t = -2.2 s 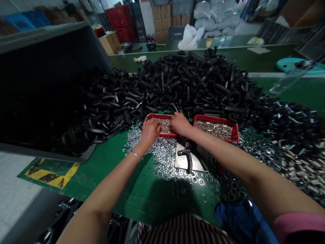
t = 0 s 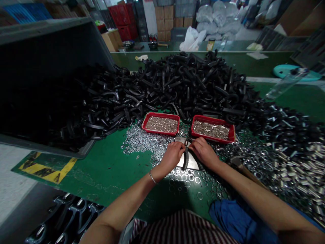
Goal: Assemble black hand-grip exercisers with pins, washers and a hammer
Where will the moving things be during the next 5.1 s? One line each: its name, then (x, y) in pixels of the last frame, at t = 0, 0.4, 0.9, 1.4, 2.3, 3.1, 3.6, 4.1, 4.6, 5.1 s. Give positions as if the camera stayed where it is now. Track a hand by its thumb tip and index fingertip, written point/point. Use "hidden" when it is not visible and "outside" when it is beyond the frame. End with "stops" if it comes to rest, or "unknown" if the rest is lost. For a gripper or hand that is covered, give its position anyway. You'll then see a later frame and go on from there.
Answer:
black hand-grip exerciser: (188, 152) (187, 152) (188, 151) (187, 152) (187, 152) (193, 150) (195, 151) (192, 150) (190, 152) (190, 153)
wooden-handled claw hammer: (256, 181) (256, 181) (256, 181) (256, 181) (256, 181) (256, 181) (256, 181) (260, 182) (225, 161) (214, 159)
left hand: (185, 150)/(186, 149) (185, 149)/(185, 149) (185, 149)/(185, 148) (185, 149)/(185, 149) (185, 149)/(185, 149) (191, 146)/(189, 149) (192, 155)/(194, 150) (200, 164)/(198, 165) (180, 145)/(179, 143) (185, 142)/(186, 143)
right hand: (189, 148)/(190, 149) (190, 147)/(190, 148) (189, 148)/(189, 149) (190, 149)/(190, 150) (197, 153)/(191, 147) (244, 177)/(240, 173) (235, 184)/(230, 180) (258, 188)/(261, 188) (217, 164)/(215, 163) (209, 161)/(211, 164)

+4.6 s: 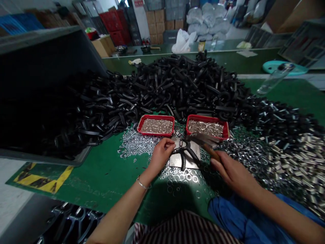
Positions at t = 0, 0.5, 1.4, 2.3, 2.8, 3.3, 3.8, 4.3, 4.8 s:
black hand-grip exerciser: (184, 152) (185, 153) (189, 157) (187, 154) (187, 156) (113, 172) stops
wooden-handled claw hammer: (218, 158) (209, 156) (219, 164) (212, 143) (209, 157) (228, 168) (248, 181) stops
left hand: (175, 145)/(174, 144) (180, 142)/(181, 143) (188, 141)/(188, 143) (181, 153)/(182, 150) (182, 153)/(181, 150) (112, 167)/(114, 162) (150, 157)/(149, 160) (172, 150)/(170, 147) (190, 149)/(189, 151)
right hand: (211, 161)/(210, 160) (204, 159)/(206, 161) (219, 165)/(214, 168) (206, 145)/(207, 147) (208, 160)/(211, 165) unknown

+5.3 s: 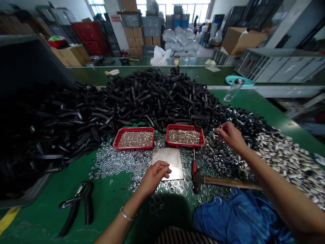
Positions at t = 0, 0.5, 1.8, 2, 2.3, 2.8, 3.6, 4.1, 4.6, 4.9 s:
silver metal spring piece: (217, 131) (168, 152) (168, 146) (169, 145) (172, 148) (175, 145) (173, 158) (157, 147) (160, 150) (164, 152)
black plastic grip handle: hidden hidden hidden (83, 142) (82, 138) (157, 149) (167, 172) (160, 160) (167, 158) (171, 161)
left hand: (168, 166)/(169, 166) (167, 152)/(166, 150) (89, 148)/(89, 140) (92, 149)/(94, 145) (85, 140)/(82, 138) (160, 153)/(158, 144) (176, 165)/(176, 161) (161, 148)/(161, 152) (166, 151)/(168, 151) (170, 152)/(170, 154)
right hand: (215, 130)/(218, 129) (171, 154)/(173, 153) (167, 148)/(168, 144) (166, 146)/(168, 143) (170, 148)/(171, 145) (174, 145)/(175, 142) (173, 149)/(172, 150) (188, 164)/(189, 167) (175, 160)/(178, 160) (175, 163)/(179, 161)

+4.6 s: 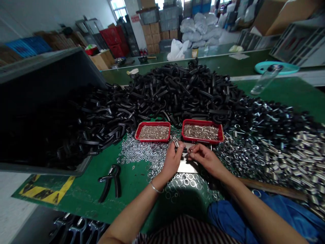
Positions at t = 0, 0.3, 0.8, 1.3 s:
silver metal spring piece: (176, 144) (180, 146) (179, 148) (181, 149)
black plastic grip handle: (183, 152) (186, 155) stops

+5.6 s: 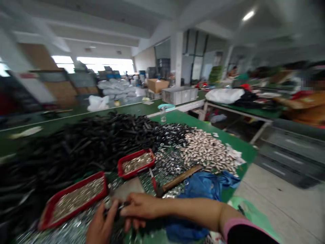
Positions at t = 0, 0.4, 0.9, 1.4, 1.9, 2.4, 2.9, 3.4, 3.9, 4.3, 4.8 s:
wooden-handled claw hammer: (178, 180) (178, 180) (178, 180) (178, 180) (178, 180) (178, 180) (178, 180) (178, 180) (178, 180) (176, 178) (163, 176)
silver metal spring piece: hidden (113, 200) (116, 195) (121, 189) (118, 196) (120, 195) (129, 182) (133, 186) stops
black plastic grip handle: (117, 211) (123, 206) (124, 201) (128, 195) (126, 200) (128, 198) (133, 194) (126, 194) stops
right hand: (115, 221)/(119, 228) (115, 213)/(125, 208) (119, 195)/(125, 209) (123, 192)/(128, 202) (122, 197)/(126, 197) (125, 193)/(129, 204) (132, 191)/(137, 196) (147, 174)/(140, 182) (150, 181)/(145, 183) (169, 185)/(166, 180) (155, 180)/(159, 182)

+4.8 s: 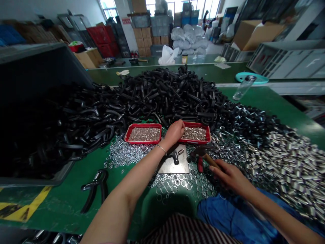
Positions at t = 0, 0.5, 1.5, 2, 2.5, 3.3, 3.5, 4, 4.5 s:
wooden-handled claw hammer: (218, 167) (209, 161) (204, 163) (204, 164) (198, 169) (203, 160) (203, 160) (205, 158) (209, 160)
silver metal spring piece: (180, 152) (180, 152) (180, 152) (180, 152) (180, 152) (180, 152) (180, 153) (180, 153) (191, 149)
black plastic grip handle: (173, 155) (167, 157) (165, 157) (173, 158) (169, 157) (174, 158) (174, 157) (171, 156) (183, 168)
left hand: (182, 129)/(185, 128) (187, 152)/(188, 150) (183, 155)/(182, 151) (172, 154)/(171, 150) (199, 190)/(199, 184) (177, 151)/(177, 153) (181, 162)/(178, 145) (179, 161)/(170, 145) (126, 137)/(128, 132)
right hand: (210, 167)/(212, 171) (205, 160)/(205, 161) (199, 164)/(198, 161) (199, 165)/(198, 162) (192, 168)/(192, 167) (197, 159)/(197, 161) (198, 159)/(197, 159) (192, 156)/(190, 150) (186, 153)/(181, 154)

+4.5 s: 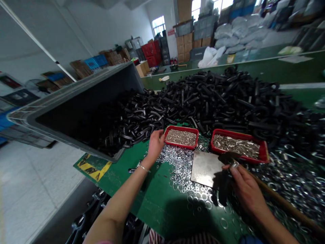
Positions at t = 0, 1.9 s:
silver metal spring piece: (234, 164) (223, 165)
right hand: (230, 168)/(222, 167) (223, 166)/(221, 171)

